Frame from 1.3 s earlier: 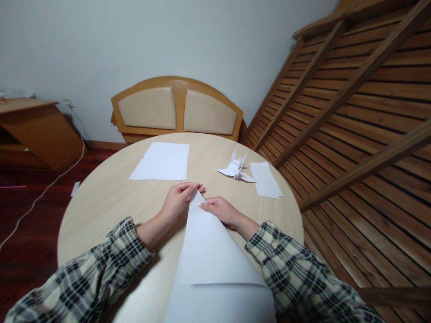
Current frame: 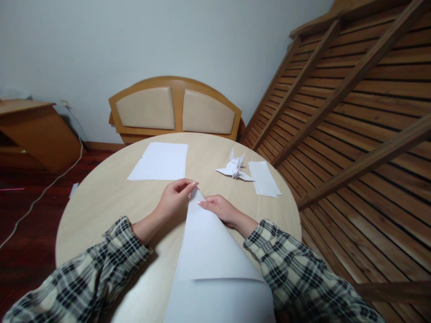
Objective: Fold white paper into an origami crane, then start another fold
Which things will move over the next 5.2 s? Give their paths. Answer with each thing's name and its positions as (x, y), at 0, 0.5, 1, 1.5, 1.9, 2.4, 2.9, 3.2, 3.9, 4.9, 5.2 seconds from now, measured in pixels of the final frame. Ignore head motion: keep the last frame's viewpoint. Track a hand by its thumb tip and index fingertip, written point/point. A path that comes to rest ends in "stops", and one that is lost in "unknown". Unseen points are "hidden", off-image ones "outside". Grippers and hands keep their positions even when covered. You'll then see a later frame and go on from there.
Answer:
white paper sheet with diagonal fold: (214, 266) (213, 268) (209, 257) (213, 226) (211, 219) stops
left hand: (197, 185)/(197, 187) (198, 187)/(198, 195) (200, 186)/(194, 200) (204, 203)/(197, 210) (200, 196)/(193, 204) (201, 196)/(193, 203) (201, 196)/(193, 203) (201, 196)/(193, 204) (201, 196)/(194, 204) (198, 192)/(192, 204) (197, 193)/(189, 204)
right hand: (198, 203)/(201, 213) (197, 204)/(200, 215) (203, 195)/(204, 205) (229, 172)/(226, 178) (221, 179)/(218, 180) (219, 182)/(217, 181) (219, 182)/(217, 180) (219, 182)/(217, 180) (219, 182)/(217, 180) (219, 182)/(218, 180) (227, 174)/(224, 179)

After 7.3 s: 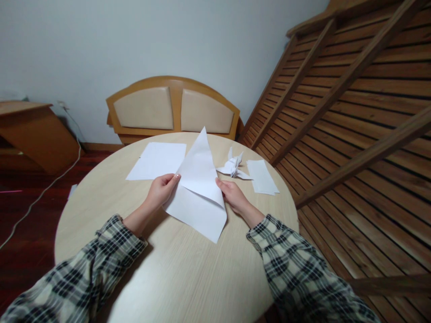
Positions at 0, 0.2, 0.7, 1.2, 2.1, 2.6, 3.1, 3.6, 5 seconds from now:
white paper sheet with diagonal fold: (199, 189) (199, 187) (197, 184) (193, 181) (187, 175) (185, 173) (199, 201) (201, 207) (198, 222)
left hand: (181, 178)/(179, 186) (181, 177)/(178, 186) (178, 175)/(176, 183) (174, 174)/(172, 183) (168, 171)/(165, 180) (165, 169)/(163, 178) (186, 183)/(183, 191) (189, 186)/(185, 195) (191, 193)/(181, 202)
right hand: (215, 179)/(212, 190) (215, 180)/(211, 189) (213, 181)/(211, 190) (212, 183)/(212, 193) (211, 185)/(211, 192) (210, 186)/(210, 191) (215, 180)/(214, 191) (218, 178)/(218, 189) (226, 173)/(226, 183)

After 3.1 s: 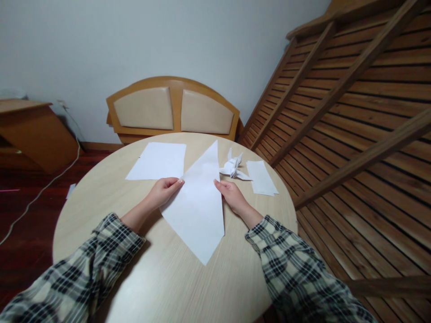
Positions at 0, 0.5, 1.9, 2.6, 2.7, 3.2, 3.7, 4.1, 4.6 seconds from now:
white paper sheet with diagonal fold: (199, 202) (200, 207) (197, 223) (195, 228) stops
left hand: (186, 183)/(182, 192) (189, 187)/(184, 195) (191, 193)/(181, 203) stops
right hand: (215, 181)/(214, 192) (217, 179)/(218, 189) (225, 174)/(225, 184) (229, 172)/(229, 180) (229, 171)/(228, 179) (231, 171)/(230, 175) (234, 170)/(232, 173) (236, 169)/(234, 172) (229, 171)/(229, 175)

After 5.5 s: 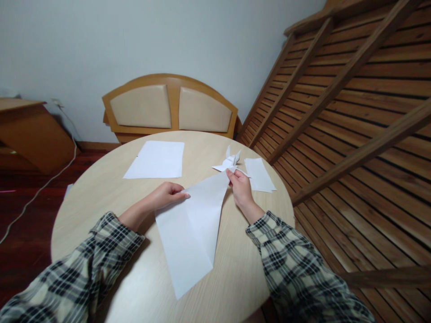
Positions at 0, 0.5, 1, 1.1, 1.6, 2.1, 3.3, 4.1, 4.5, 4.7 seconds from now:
white paper sheet with diagonal fold: (191, 225) (192, 226) (191, 225) (192, 225) (196, 214) (196, 203) (191, 180) (186, 174) (197, 211) (195, 213)
left hand: (190, 196)/(183, 204) (190, 197)/(183, 203) (189, 194)/(181, 202) (189, 194)/(181, 202) (187, 190)/(183, 196) (185, 184)/(181, 191) (173, 173)/(168, 181) (168, 170)/(163, 178) (187, 188)/(183, 195) (186, 188)/(184, 194)
right hand: (226, 169)/(225, 175) (229, 168)/(227, 176) (227, 169)/(224, 176) (227, 169)/(225, 177) (224, 171)/(220, 179) (216, 177)/(214, 184) (210, 184)/(206, 182) (214, 180)/(209, 182) (213, 181)/(210, 183) (211, 185)/(210, 184)

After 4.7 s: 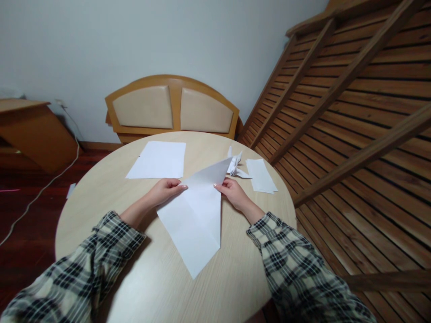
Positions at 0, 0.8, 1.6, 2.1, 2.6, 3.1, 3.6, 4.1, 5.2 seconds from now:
white paper sheet with diagonal fold: (197, 214) (203, 227) (197, 208) (194, 193) (193, 191) (193, 189) (194, 193) (195, 194) (190, 212)
left hand: (188, 188)/(186, 194) (188, 192)/(189, 201) (191, 192)/(193, 192) (187, 182)/(183, 168) (174, 169)/(182, 164) (177, 178)/(175, 174) (173, 185)/(187, 168) (181, 184)/(197, 171) unknown
right hand: (213, 186)/(211, 184) (212, 192)/(210, 196) (221, 174)/(211, 175) (216, 180)/(214, 183) (216, 179)/(216, 184) (217, 179)/(216, 184) (211, 187)/(207, 183) (208, 191)/(204, 184) (209, 189)/(203, 195)

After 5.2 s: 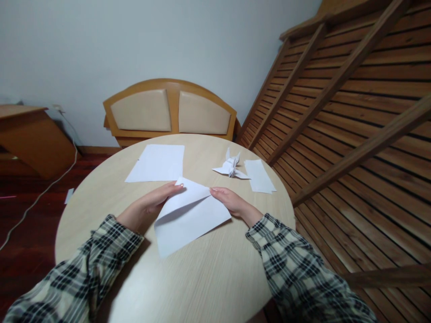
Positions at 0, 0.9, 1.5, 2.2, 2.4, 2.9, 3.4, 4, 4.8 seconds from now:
right hand: (208, 190)/(202, 196) (207, 191)/(205, 196) (208, 189)/(207, 196) (208, 188)/(208, 193) (209, 188)/(208, 194) (207, 188)/(210, 194) (208, 187)/(210, 194) (209, 186)/(212, 195) (211, 185)/(209, 189)

